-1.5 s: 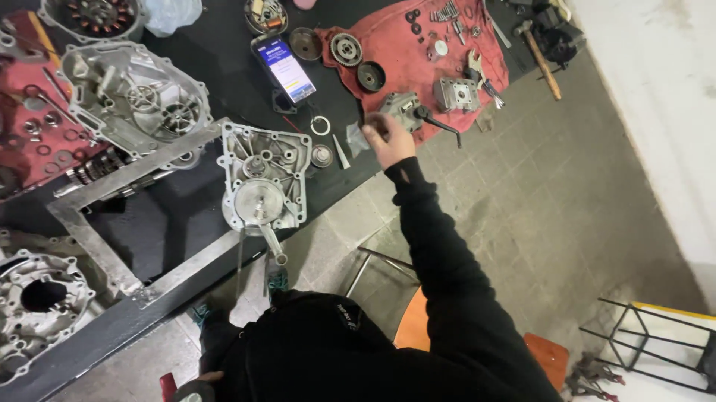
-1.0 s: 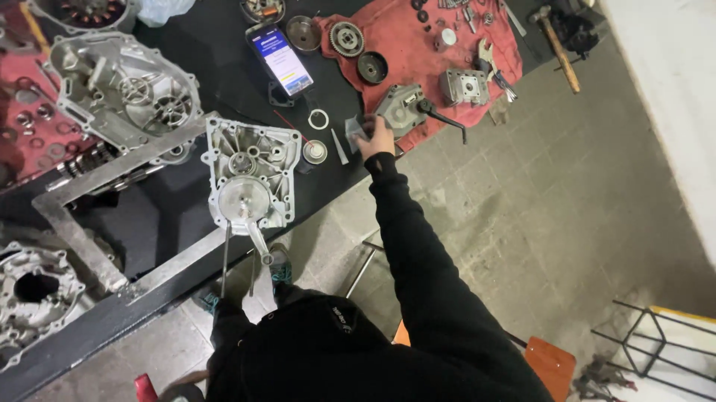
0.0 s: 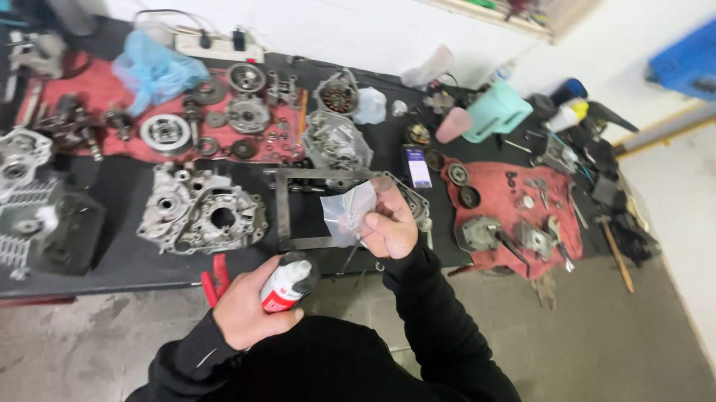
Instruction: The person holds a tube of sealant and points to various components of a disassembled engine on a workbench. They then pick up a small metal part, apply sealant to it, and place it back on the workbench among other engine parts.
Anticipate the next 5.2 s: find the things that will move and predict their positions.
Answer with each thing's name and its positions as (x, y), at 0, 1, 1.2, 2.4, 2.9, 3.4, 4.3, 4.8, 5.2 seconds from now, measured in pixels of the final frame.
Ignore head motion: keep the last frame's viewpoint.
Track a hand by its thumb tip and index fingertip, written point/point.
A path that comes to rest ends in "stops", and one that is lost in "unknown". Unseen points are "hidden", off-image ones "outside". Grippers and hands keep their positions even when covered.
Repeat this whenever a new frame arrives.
red and white sealant tube in red-handled caulking gun: (285, 286) (273, 284) (275, 286) (273, 302) (320, 325) (358, 344) (389, 343) (388, 336) (385, 336)
small clear plastic bag: (348, 213) (291, 248) (279, 262) (289, 282) (330, 317) (359, 342) (412, 327) (408, 322) (408, 318)
white tapered plastic nozzle: (433, 248) (433, 248) (433, 248) (433, 248) (433, 248) (432, 233) (434, 308) (428, 296) (434, 296)
left hand: (298, 314)/(300, 265) (286, 312)/(286, 265) (288, 313)/(285, 260) (282, 331)/(294, 288) unknown
right hand: (372, 218)/(371, 184) (313, 260)/(312, 238) (310, 276)/(306, 256) (315, 335)/(309, 306) (480, 258)/(497, 250) (429, 244)/(438, 233) (439, 321)/(431, 313) (429, 321)/(416, 293) (443, 312)/(431, 260)

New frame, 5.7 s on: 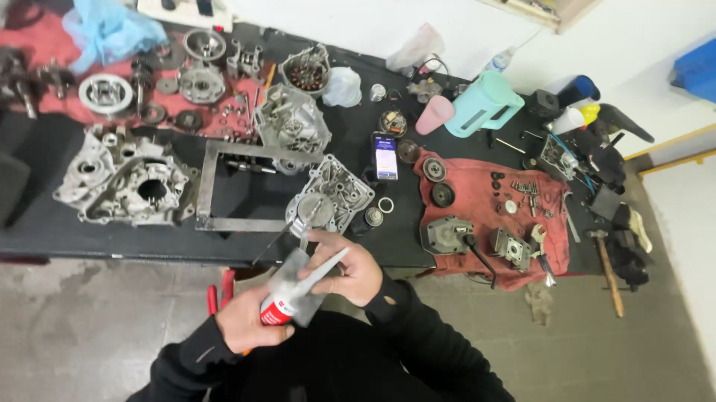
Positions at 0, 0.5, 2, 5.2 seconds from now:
red and white sealant tube in red-handled caulking gun: (279, 307) (272, 300) outside hidden
small clear plastic bag: (296, 287) (285, 274) outside hidden
white tapered plastic nozzle: (321, 271) (307, 262) outside hidden
left hand: (287, 334)/(296, 296) (280, 328)/(285, 291) outside unknown
right hand: (314, 292)/(308, 238) (295, 280)/(292, 233) outside outside

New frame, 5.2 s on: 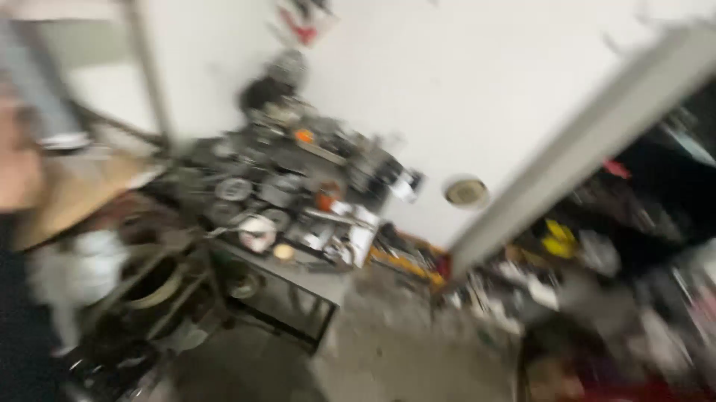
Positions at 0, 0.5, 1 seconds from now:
right hand: (390, 365)/(392, 358) (283, 381)/(288, 383) outside/(216, 369)

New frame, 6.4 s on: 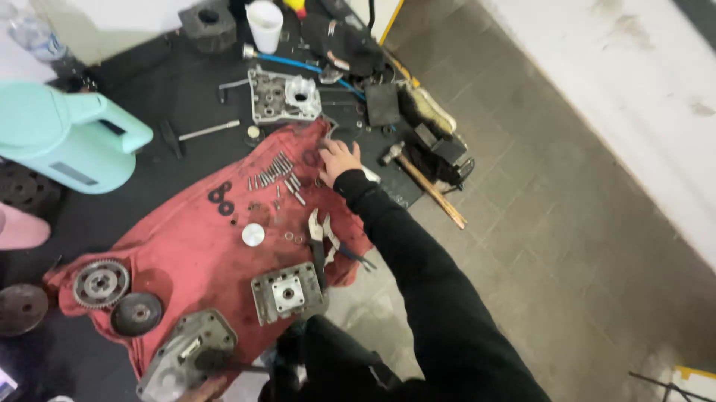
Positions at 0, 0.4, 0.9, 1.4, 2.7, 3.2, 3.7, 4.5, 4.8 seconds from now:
small silver crankcase half with round bore: (284, 96) (284, 96) (289, 107) (281, 107) (263, 121) stops
right hand: (322, 171)/(319, 146) (328, 173)/(324, 149) (338, 176)/(327, 147) (367, 173)/(354, 143) (306, 175)/(300, 171) (275, 113)/(274, 107) (253, 130)/(256, 119) (221, 78)/(226, 84) (99, 208)/(107, 204)

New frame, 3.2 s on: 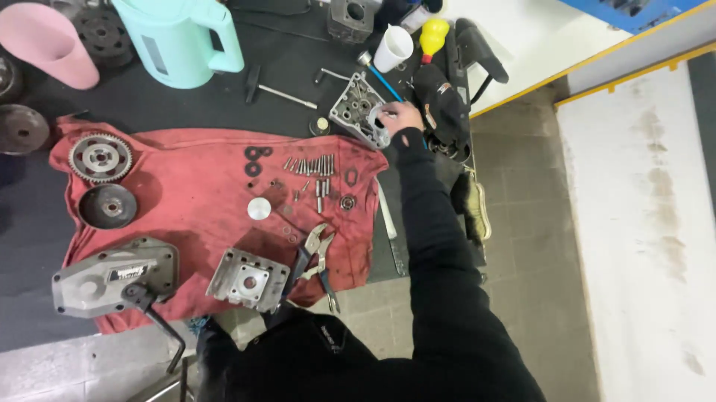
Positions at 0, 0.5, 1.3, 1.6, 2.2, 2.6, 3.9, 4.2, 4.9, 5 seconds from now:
right hand: (381, 114)/(385, 109) (351, 108)/(360, 103) (375, 55)/(372, 62) (201, 58)/(208, 60) outside outside outside outside outside outside

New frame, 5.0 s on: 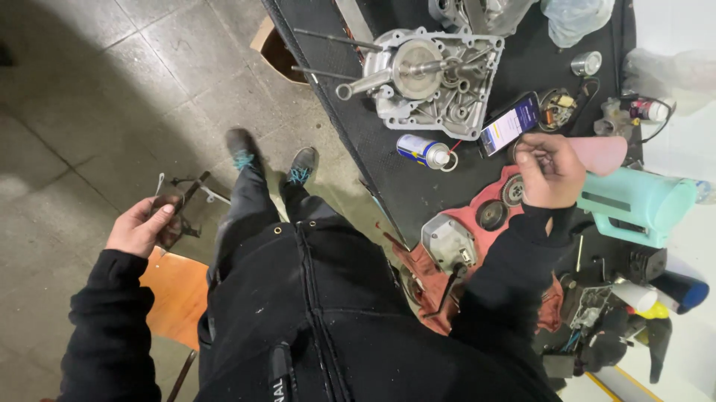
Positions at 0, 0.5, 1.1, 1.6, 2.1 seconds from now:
thin grey engine gasket: (177, 212) (178, 178) (309, 132) (314, 34) (318, 91)
left hand: (168, 208)/(175, 201) (179, 185)/(191, 177) (228, 65)/(295, 118) outside/(312, 18) (337, 188)/(405, 102)
right hand: (523, 150)/(531, 139) (517, 172)/(523, 162) (463, 188)/(471, 165) (479, 197)/(485, 182) (360, 161)/(403, 155)

